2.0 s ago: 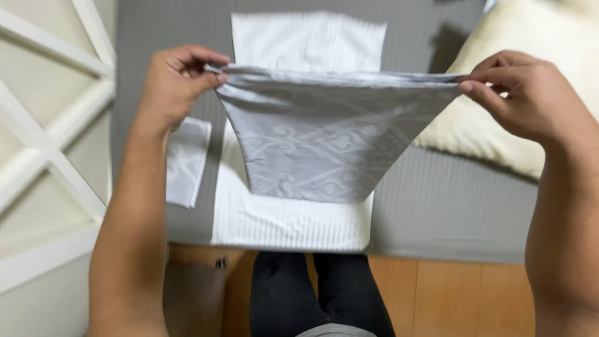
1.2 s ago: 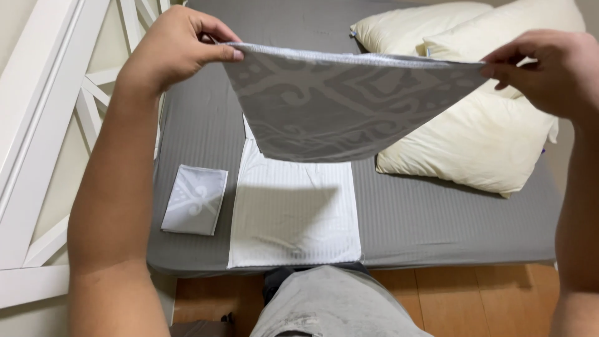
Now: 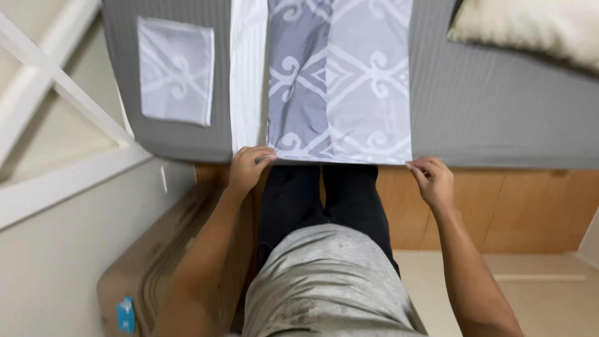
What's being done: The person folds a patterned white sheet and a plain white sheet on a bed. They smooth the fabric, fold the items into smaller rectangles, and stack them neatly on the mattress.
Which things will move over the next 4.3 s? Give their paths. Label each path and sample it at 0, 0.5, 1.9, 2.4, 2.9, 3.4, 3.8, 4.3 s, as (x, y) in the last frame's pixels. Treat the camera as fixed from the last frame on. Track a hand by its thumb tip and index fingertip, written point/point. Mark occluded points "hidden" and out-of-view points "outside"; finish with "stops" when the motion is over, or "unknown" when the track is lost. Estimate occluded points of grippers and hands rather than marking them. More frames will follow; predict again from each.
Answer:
grey and white patterned sheet: (339, 75) (319, 118) (332, 129) (333, 125) (338, 127) (337, 135) (323, 134) (283, 146)
left hand: (273, 158)/(272, 154) (264, 92)/(265, 93) (292, 93)/(291, 95) (291, 88)/(290, 90) (342, 122)/(344, 106) (299, 108)/(296, 94) (319, 132)/(312, 115) (252, 176)/(255, 176)
right hand: (410, 164)/(411, 161) (381, 90)/(381, 93) (393, 113)/(391, 116) (394, 110)/(394, 113) (348, 124)/(351, 111) (384, 124)/(391, 112) (325, 138)/(327, 123) (282, 130)/(281, 109)

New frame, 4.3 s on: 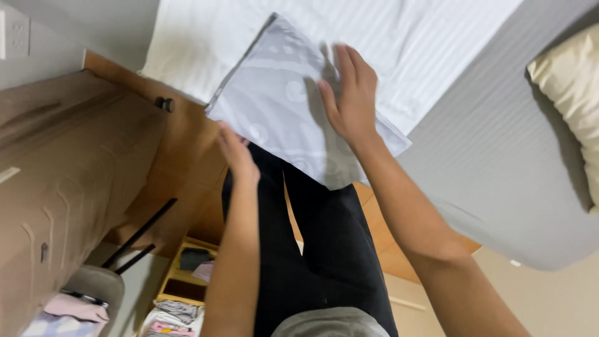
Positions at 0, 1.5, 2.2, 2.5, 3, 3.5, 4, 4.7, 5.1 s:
grey and white patterned sheet: (299, 105) (350, 20) outside outside outside outside (342, 6) (335, 23) (351, 15)
left hand: (222, 123)/(224, 120) outside outside outside outside outside (293, 15)/outside (259, 69)/(241, 41) outside
right hand: (320, 83)/(340, 46) outside outside unknown

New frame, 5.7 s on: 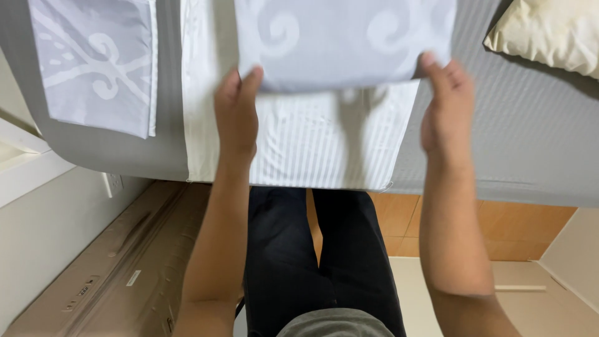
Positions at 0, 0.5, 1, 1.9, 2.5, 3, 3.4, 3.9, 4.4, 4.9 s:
grey and white patterned sheet: (342, 42) (319, 108) (314, 98) (320, 103) (324, 103) (315, 102) (317, 105) (318, 101) stops
left hand: (257, 69)/(267, 74) (277, 106)/(269, 114) (256, 76)/(260, 77) (292, 68)/(284, 73) (292, 68)/(283, 75) (285, 71)/(276, 74) (292, 69)/(284, 69) (283, 64)/(276, 71) (331, 87)/(326, 60) (276, 81)/(270, 56)
right hand: (423, 61)/(416, 67) (373, 98)/(381, 104) (369, 43)/(373, 46) (331, 60)/(348, 58) (360, 36)/(374, 38) (335, 64)/(338, 55) (345, 65)/(349, 54) (342, 51)/(353, 49) unknown

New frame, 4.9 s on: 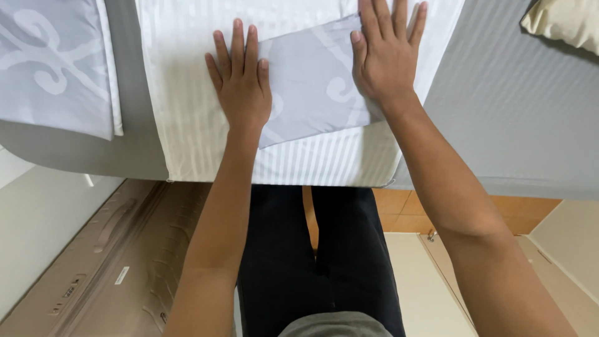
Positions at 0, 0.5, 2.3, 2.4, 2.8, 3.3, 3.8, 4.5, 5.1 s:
left hand: (262, 60)/(252, 29) (338, 34)/(318, 17) unknown
right hand: (357, 31)/outside (385, 112)/(389, 123) (326, 76)/(355, 42) (326, 75)/(351, 40) (337, 55)/(356, 24) (345, 54)/(354, 18) (362, 63)/(380, 26) (339, 85)/(356, 51) (352, 84)/(387, 54)

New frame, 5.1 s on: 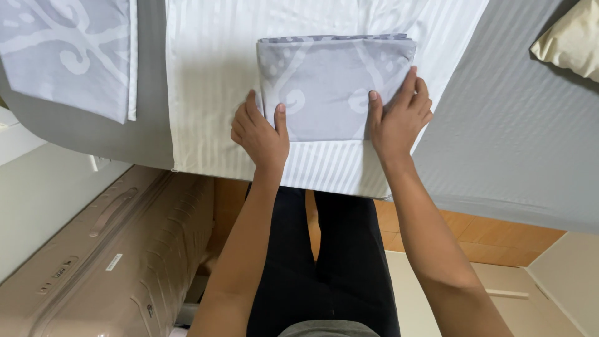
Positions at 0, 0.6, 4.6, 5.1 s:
grey and white patterned sheet: (332, 89) (309, 78) (87, 26) (76, 29)
left hand: (284, 105)/(250, 91) (239, 82)/(244, 68) (29, 18)/outside (40, 49)/(10, 52)
right hand: (372, 93)/(410, 69) (367, 75)/(368, 54) unknown

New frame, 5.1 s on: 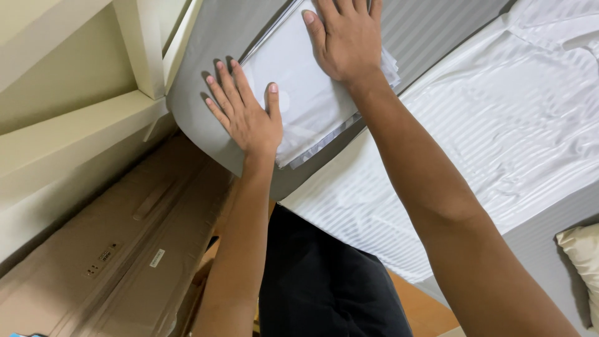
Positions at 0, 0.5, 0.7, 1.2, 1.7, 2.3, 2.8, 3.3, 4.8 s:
grey and white patterned sheet: (307, 82) (307, 78) (308, 67) (316, 62) (312, 61) (341, 81) (337, 76) stops
plain white striped sheet: (477, 126) (477, 126) (477, 126) (477, 126) (477, 126) (477, 126) (477, 126) (462, 209) outside
left hand: (273, 85)/(232, 64) (272, 81)/(229, 60) (304, 84)/(265, 55) (313, 88)/(272, 56) (312, 89)/(270, 59) (327, 214)/(314, 182) (328, 213)/(316, 211) (331, 229)/(323, 227) outside/(518, 305)
right hand: (313, 14)/outside (314, 9)/(322, 0) (304, 55)/(304, 13) (336, 41)/(338, 0) (335, 44)/outside (373, 57)/(383, 20) (432, 267)/(440, 276) (433, 292)/(427, 293) (514, 323)/(502, 311)

